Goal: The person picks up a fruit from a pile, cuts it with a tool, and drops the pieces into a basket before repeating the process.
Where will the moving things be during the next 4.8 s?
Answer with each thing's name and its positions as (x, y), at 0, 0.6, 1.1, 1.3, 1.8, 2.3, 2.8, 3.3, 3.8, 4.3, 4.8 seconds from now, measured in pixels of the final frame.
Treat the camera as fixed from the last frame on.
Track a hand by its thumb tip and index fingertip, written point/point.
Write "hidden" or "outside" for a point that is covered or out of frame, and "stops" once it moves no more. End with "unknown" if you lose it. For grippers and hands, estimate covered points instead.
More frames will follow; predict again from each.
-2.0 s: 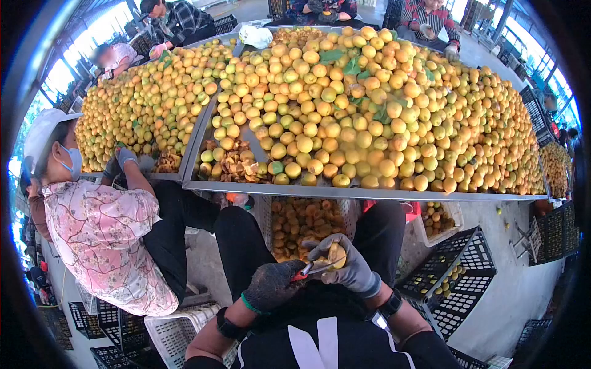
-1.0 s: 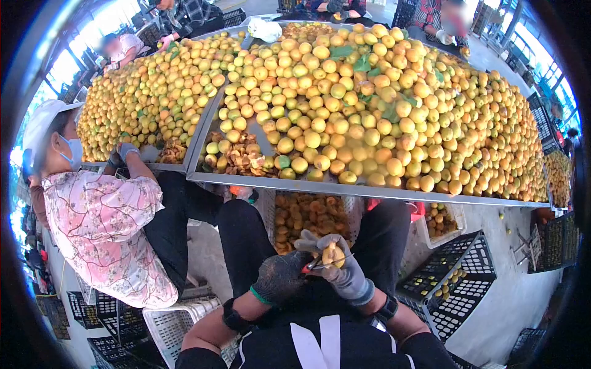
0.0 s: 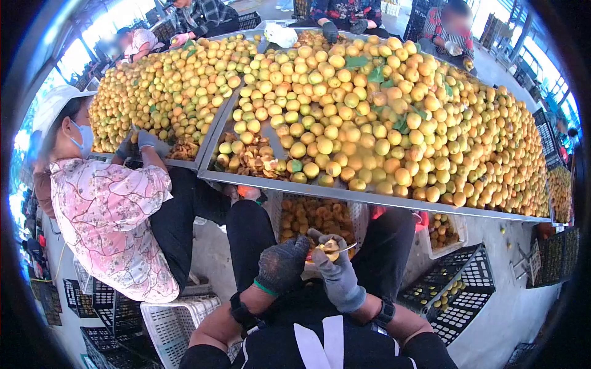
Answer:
red-handled curved knife: (318, 256) (319, 262) (291, 245) (285, 243) (277, 235) (268, 234) (255, 234) (260, 231) (262, 230) (262, 227) (266, 226)
yellow-orange apricot: (329, 250) (332, 250) (342, 238) (341, 236) (343, 242) (365, 250) (308, 213) (325, 249) hidden hidden hidden
left hand: (306, 254)/(304, 243) (316, 273)/(315, 265) (303, 258)/(299, 252) (299, 257)/(296, 251) (289, 249)/(287, 248) (282, 247)/(283, 245) (260, 241)/(264, 241) (271, 245)/(273, 241) (276, 243)/(278, 244) (274, 242)/(277, 242) (280, 240)/(282, 241)
right hand: (319, 253)/(324, 238) (324, 267)/(324, 232) (339, 244)/(334, 230) (339, 234)/(331, 237) (353, 231)/(333, 235) (370, 236)/(355, 241) (308, 194)/(299, 203) (322, 243)/(319, 235) (315, 184)/(310, 178) (330, 152)/(343, 132) (316, 165)/(309, 147)

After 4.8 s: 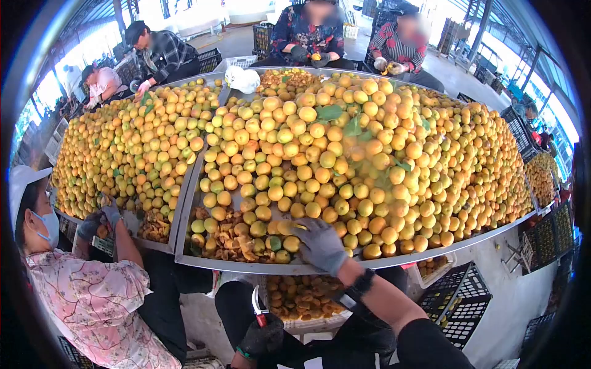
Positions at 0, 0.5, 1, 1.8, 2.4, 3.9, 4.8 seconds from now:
red-handled curved knife: (259, 312) (259, 312) (262, 310) (318, 331) (328, 332) (324, 334) (300, 335)
yellow-green apricot: hidden hidden (299, 220) (333, 335) (340, 333) (341, 336) (364, 330)
left hand: (275, 324)/(277, 323) (276, 323)/(277, 324) (277, 322)/(277, 323) (325, 349)/(321, 333) (329, 348)/(317, 331) (331, 357)/(330, 339) (301, 344)/(297, 339)
right hand: (300, 247)/(290, 228) (311, 228)/(306, 215) (301, 233)/(301, 214) (326, 345)/(320, 325) (333, 340)/(328, 327) (331, 348)/(329, 327) (355, 342)/(352, 320)

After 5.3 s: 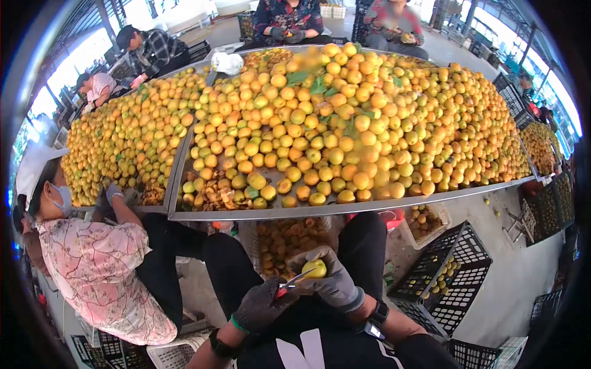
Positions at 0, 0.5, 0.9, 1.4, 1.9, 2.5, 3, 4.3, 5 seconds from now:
red-handled curved knife: (287, 284) (289, 286) (287, 271) (286, 275) (285, 279) hidden hidden hidden (285, 282)
yellow-green apricot: (314, 269) (308, 276) (301, 267) (295, 273) (294, 278) (294, 262) (289, 265) (302, 272) (297, 267)
left hand: (295, 298)/(281, 288) (295, 295)/(285, 283) (305, 284)/(300, 263) (284, 279)/(298, 264) (289, 285)/(290, 285) (288, 282)/(290, 268) (292, 287)/(294, 267) (299, 288)/(296, 274) (297, 286)/(282, 248)
right hand: (305, 285)/(308, 257) (297, 290)/(301, 268) (290, 278)/(296, 260) (285, 282)/(283, 262) (287, 285)/(278, 266) (284, 271)/(287, 252) (279, 270)/(279, 258) (293, 282)/(295, 262) (291, 276)/(291, 263)

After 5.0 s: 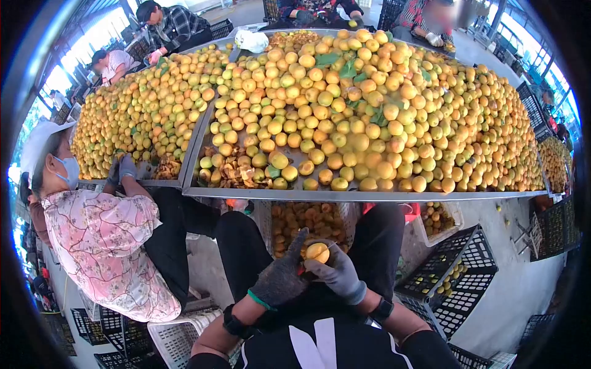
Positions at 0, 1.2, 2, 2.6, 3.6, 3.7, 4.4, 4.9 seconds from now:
red-handled curved knife: (303, 268) (300, 273) (298, 267) (300, 260) (280, 235) (277, 235) (278, 230) (269, 228)
yellow-green apricot: (317, 253) (319, 253) (312, 260) (308, 253) (327, 266) (329, 264) (309, 287) (310, 283)
left hand: (315, 273)/(303, 231) (313, 283)/(307, 243) (312, 274)/(311, 247) (314, 275)/(316, 266) (297, 236)/(301, 231) (295, 234)/(299, 229) (300, 235)/(303, 224) (292, 219)/(287, 209)
right hand: (311, 262)/(310, 248) (316, 258)/(315, 250) (314, 268)/(311, 255) (306, 264)/(303, 240) (324, 259)/(315, 261) (324, 256)/(316, 256) (305, 277)/(291, 276) (304, 267)/(297, 266)

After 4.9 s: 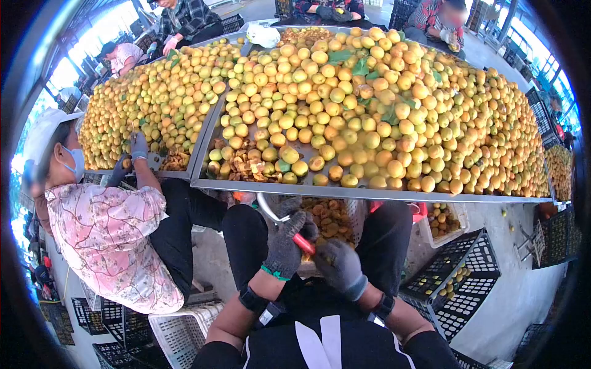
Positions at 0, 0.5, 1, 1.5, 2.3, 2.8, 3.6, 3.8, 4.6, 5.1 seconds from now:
red-handled curved knife: (280, 222) (277, 223) (264, 229) (266, 233) (271, 241) (268, 246) (316, 244) (318, 253) (315, 266) (316, 270)
yellow-green apricot: (318, 279) (319, 274) (325, 262) (321, 267) (319, 279) (313, 269) (333, 241) (329, 254) (340, 249) (338, 258)
left hand: (303, 214)/(298, 204) (293, 219)/(306, 216) (280, 221)/(289, 224) (280, 228)/(285, 228) (287, 234)/(294, 238) (289, 233)/(292, 235) (315, 255)/(309, 241) (327, 264)/(323, 246) (323, 281)/(315, 262) (321, 279)/(317, 265)
right hand: (313, 263)/(306, 262) (317, 268)/(304, 267) (316, 270)/(317, 250) (313, 276)/(310, 257) (307, 292)/(309, 270) (313, 273)/(306, 261) (318, 248)/(323, 229) (327, 241)/(325, 235) (342, 260)/(327, 221) (324, 273)/(319, 239)

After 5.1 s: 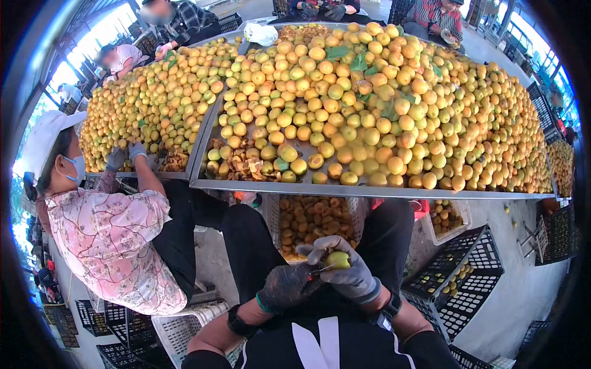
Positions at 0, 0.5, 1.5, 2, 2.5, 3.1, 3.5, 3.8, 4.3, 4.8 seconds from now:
red-handled curved knife: (316, 272) (318, 262) (325, 270) (314, 256) (291, 257) (295, 245) (286, 228) (300, 230) (306, 227) (293, 222)
yellow-green apricot: (337, 261) (332, 259) (335, 256) (327, 243) (343, 235) (309, 257) (311, 245) (314, 243) (319, 252) (328, 243)
left hand: (320, 281)/(317, 267) (318, 277)/(316, 262) (329, 281)/(330, 256) (315, 266)/(308, 243) (312, 275)/(302, 243) (318, 261)/(305, 237) (298, 234)/(297, 227) (313, 237)/(308, 224) (322, 235)/(312, 222) (309, 225)/(300, 217)
right hand: (322, 276)/(318, 243) (316, 272)/(315, 246) (339, 271)/(320, 238) (326, 255)/(324, 243) (345, 241)/(335, 232) (307, 271)/(305, 263) (317, 255)/(320, 234) (314, 251)/(310, 236) (317, 244)/(314, 236) (335, 233)/(320, 238)

